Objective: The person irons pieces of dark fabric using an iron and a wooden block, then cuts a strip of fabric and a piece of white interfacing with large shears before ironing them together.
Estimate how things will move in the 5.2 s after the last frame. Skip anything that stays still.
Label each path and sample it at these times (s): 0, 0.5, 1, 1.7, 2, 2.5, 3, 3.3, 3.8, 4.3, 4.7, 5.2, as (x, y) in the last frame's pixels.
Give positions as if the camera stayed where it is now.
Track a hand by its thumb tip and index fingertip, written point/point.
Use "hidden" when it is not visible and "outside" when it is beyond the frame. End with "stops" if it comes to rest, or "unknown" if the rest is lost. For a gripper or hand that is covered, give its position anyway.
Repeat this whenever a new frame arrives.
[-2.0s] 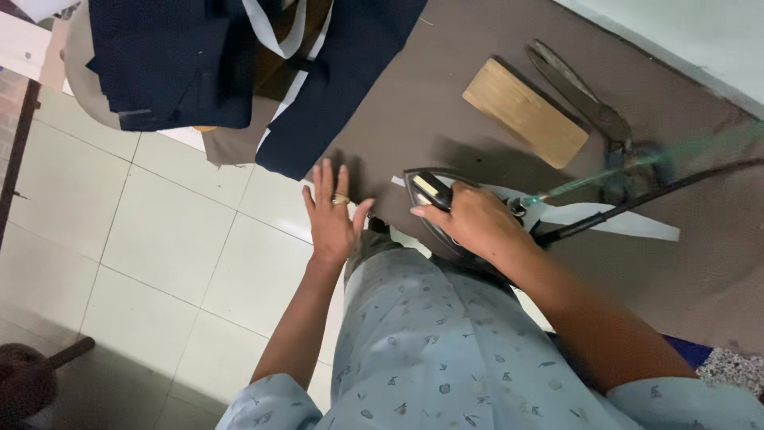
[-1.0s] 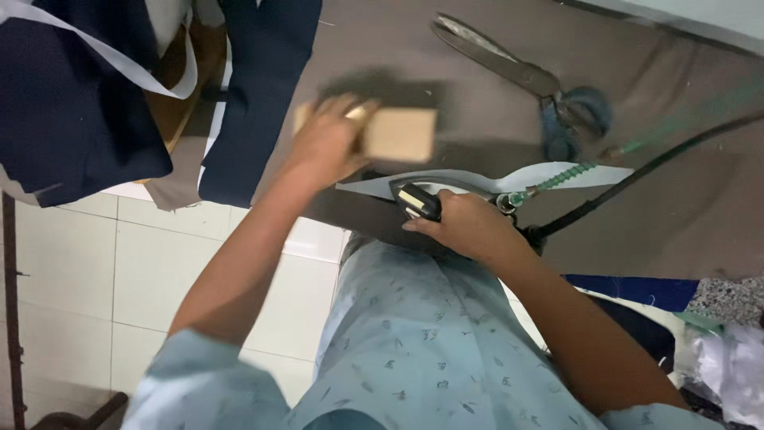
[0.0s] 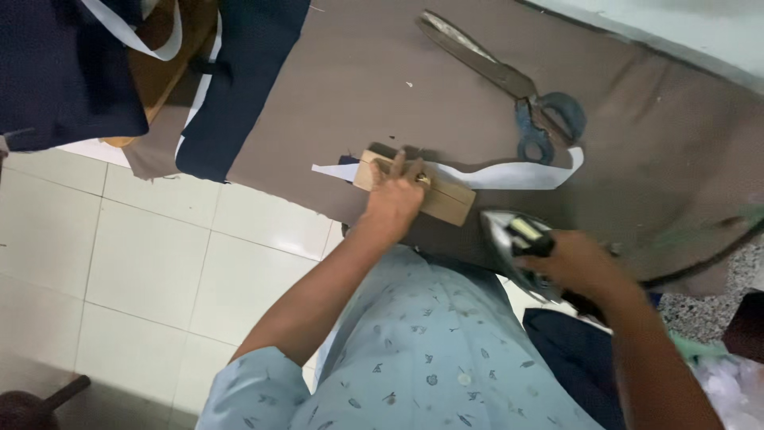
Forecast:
steam iron: (540, 260) (713, 153) (701, 156) stops
wooden block: (414, 188) (421, 186) (294, 93) stops
large tailor's shears: (513, 81) (513, 81) (513, 81) (513, 81) (513, 81) (513, 81) (513, 81) (513, 81) (515, 88) (522, 262) (469, 274) (454, 248)
tapered white interfacing scrap: (477, 178) (477, 178) (461, 179) (438, 175) (446, 178) (440, 182) (446, 160) (351, 148) (362, 149) (365, 153) (357, 202) (353, 200)
short navy fabric strip: (349, 161) (349, 161) (349, 161) (349, 161) (349, 161) (352, 225) (77, 374) (354, 198) (419, 186) (434, 170) (454, 160) (439, 158)
left hand: (396, 216)/(421, 183) (411, 196)/(430, 181) (300, 115)/(295, 64) (331, 170)/(324, 168) (331, 170)/(319, 166) (351, 178)/(354, 182) (399, 225)/(414, 178) (328, 181)/(333, 151) (437, 219)/(431, 174) (438, 219)/(446, 175) (447, 208)/(450, 165) (448, 211)/(449, 166)
right hand: (513, 260)/(539, 262) (704, 163)/(739, 158) (512, 187)/(513, 182) (432, 184)/(430, 160) (450, 181)/(450, 165) (423, 194)/(444, 155) (410, 180)/(389, 173) (492, 172)/(500, 163) (531, 153)/(550, 102) (508, 314)/(517, 307) (453, 328)/(452, 304) (432, 286)/(441, 281)

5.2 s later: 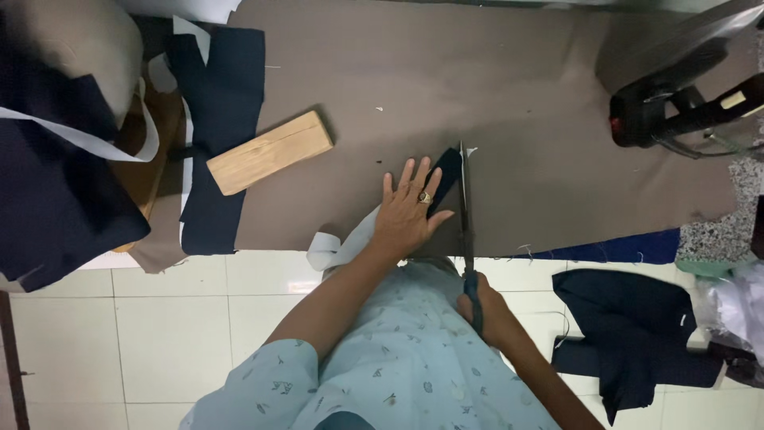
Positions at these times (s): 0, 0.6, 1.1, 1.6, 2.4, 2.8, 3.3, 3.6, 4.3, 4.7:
large tailor's shears: (468, 245) (497, 245) (542, 194) (548, 145) (549, 144) (549, 144) (549, 144) (551, 148) (514, 253) (509, 253)
tapered white interfacing scrap: (361, 233) (356, 234) (362, 235) (368, 237) (425, 172) (417, 151) (404, 110) (401, 121) (404, 127) (402, 127)
short navy fabric strip: (439, 179) (440, 179) (443, 177) (436, 149) (370, 212) (371, 191) (417, 176) (417, 177) (424, 178) (424, 180)
left hand: (453, 214)/(441, 171) (451, 215)/(440, 172) (454, 211)/(442, 168) (435, 176)/(424, 163) (352, 234)/(337, 242) (358, 223)/(333, 208) (439, 203)/(427, 208) (448, 207)/(438, 214) (457, 216)/(449, 225) (458, 216)/(445, 228)
right hand: (460, 288)/(466, 280) (508, 295)/(506, 291) (561, 247)/(561, 236) (598, 191)/(577, 163) (509, 199)/(505, 179) (448, 86)/(435, 97) (576, 212)/(578, 180) (588, 209)/(581, 160) (536, 297)/(538, 290) (534, 298)/(525, 283)

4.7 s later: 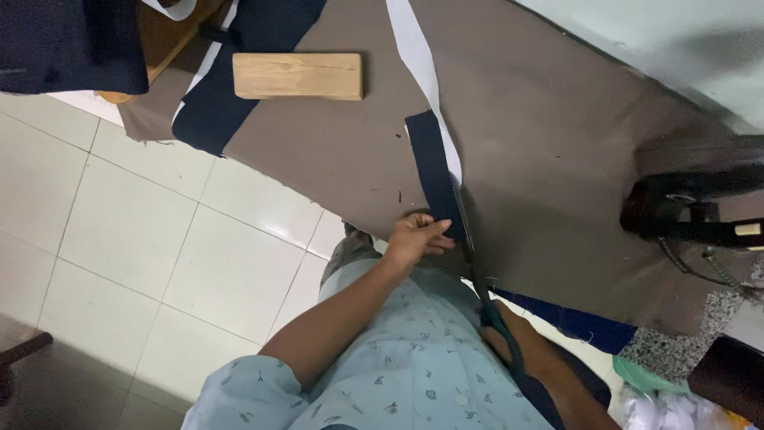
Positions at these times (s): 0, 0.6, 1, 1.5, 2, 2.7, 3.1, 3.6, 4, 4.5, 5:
large tailor's shears: (477, 277) (467, 243) (459, 209) (512, 249) (469, 259) (460, 254) (434, 244) (537, 215) (578, 188) (563, 188) (563, 188)
tapered white interfacing scrap: (437, 110) (431, 112) (430, 96) (501, 83) (501, 83) (501, 83) (501, 83) (501, 83) (501, 83) (420, 103) hidden
short navy fabric strip: (433, 173) (434, 180) (435, 180) (366, 179) (354, 162) (326, 152) (328, 151) (326, 152) (326, 152) (326, 152) (329, 158)
left hand: (448, 222)/(431, 227) (448, 228)/(436, 230) (448, 229)/(435, 231) (318, 202)/(306, 202) (304, 113)/(300, 92) (386, 224)/(360, 189) (390, 226)/(359, 189) (369, 205)/(352, 187) (489, 272)/(469, 219) (384, 210)/(379, 212) (385, 215)/(360, 168)
right hand: (480, 328)/(479, 312) (460, 290)/(472, 273) (458, 257)/(464, 259) (520, 297)/(537, 318) (507, 307)/(518, 311) (507, 298)/(510, 299) (462, 294)/(466, 270) (522, 265)/(539, 269) (565, 244)/(585, 226) (435, 148)/(448, 110) unknown

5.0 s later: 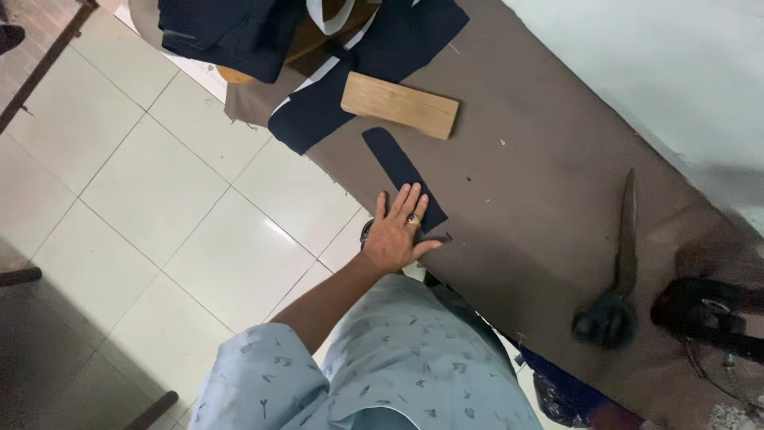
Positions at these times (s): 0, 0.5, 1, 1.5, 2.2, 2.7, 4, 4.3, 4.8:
steam iron: (714, 308) (741, 299) (489, 260) (456, 209) (493, 253) (443, 184) (752, 290) (732, 297) (702, 293)
wooden block: (400, 105) (400, 105) (400, 105) (400, 105) (409, 111) (326, 257) (491, 250) (490, 252) (494, 216)
short navy fabric strip: (403, 179) (493, 238) stops
left hand: (439, 244)/(428, 196) (445, 258)/(427, 216) (387, 258)/(372, 252) (367, 230)/(362, 228) (403, 152)/(392, 107) (328, 240)/(320, 244) (498, 260)/(512, 249) (492, 263)/(516, 253) (368, 263)/(366, 246)

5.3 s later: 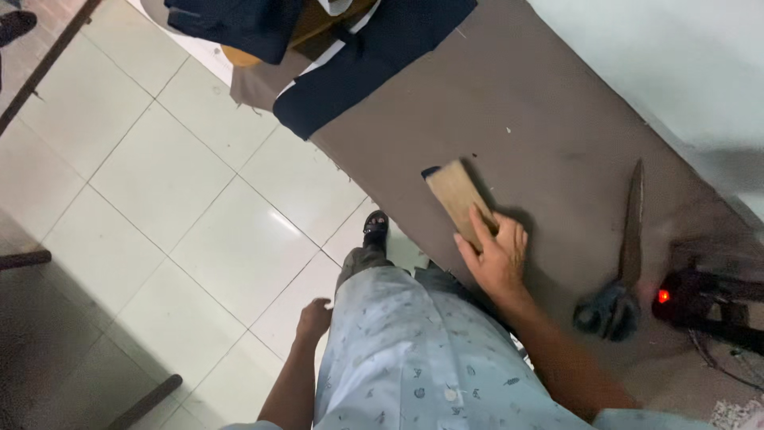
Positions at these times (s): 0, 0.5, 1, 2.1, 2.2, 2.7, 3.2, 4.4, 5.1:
wooden block: (463, 207) (458, 188) (544, 179) stops
short navy fabric strip: (430, 174) (430, 174) (448, 204) (390, 163) (381, 151) (360, 65) (365, 86) (442, 117) (426, 129)
short navy fabric strip: hidden hidden hidden hidden hidden (343, 81) hidden (425, 97) (416, 118)
left hand: (335, 304)/(328, 297) (390, 194)/(387, 185) (444, 181)/(444, 165) (389, 163)/(398, 160) (377, 157)/(385, 161) (327, 104)/(325, 100) (330, 87)/(324, 83) (412, 151)/(415, 135) (338, 124)/(335, 104)
right hand: (459, 240)/(473, 213) (454, 214)/(469, 189) (449, 216)/(467, 188) (423, 164)/(423, 150) (410, 149)/(414, 133) (392, 36)/(411, 15) (391, 53)/(411, 50) (467, 89)/(474, 86) (446, 19)/(474, 3)

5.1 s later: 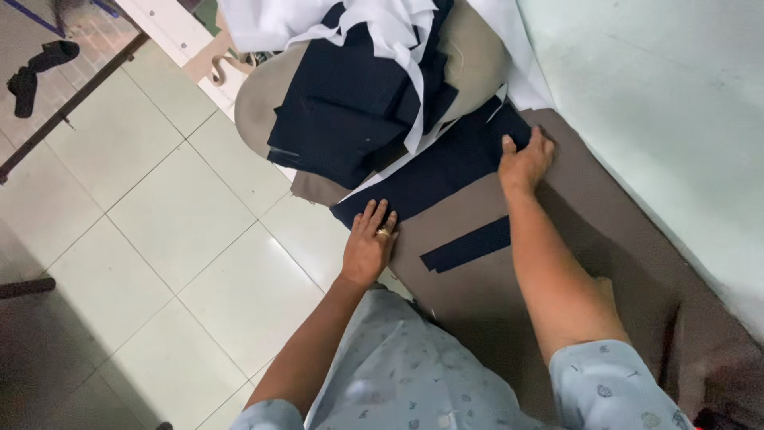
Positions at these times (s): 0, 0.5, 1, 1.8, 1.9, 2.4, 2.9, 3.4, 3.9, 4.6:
wide navy fabric strip: (436, 173) (456, 234) (533, 283) (520, 280) stops
long narrow navy fabric strip: hidden (447, 164) (447, 164) (444, 155) (446, 152) (471, 191) (540, 287) (516, 271) stops
long white-faced fabric band: hidden (499, 148) (499, 148) (499, 148) (499, 148) (499, 148) (499, 148) (499, 148) (486, 136) (639, 331)
left hand: (395, 232)/(395, 214) (393, 231)/(388, 181) (399, 321)/(392, 308) (396, 198)/(392, 189) (394, 195)/(388, 184) (447, 213)/(441, 167) (432, 326)/(421, 324) (396, 279)/(384, 283) (384, 219)/(368, 206) (409, 301)/(397, 295)
right hand: (503, 142)/(531, 132) (493, 257)/(503, 240) (633, 252)/(644, 267) (520, 170)/(525, 161) (493, 141)/(498, 134) (527, 182)/(540, 170) (592, 243)/(604, 252) (582, 220)/(616, 212) (497, 123)/(505, 124) (637, 218)/(642, 202)

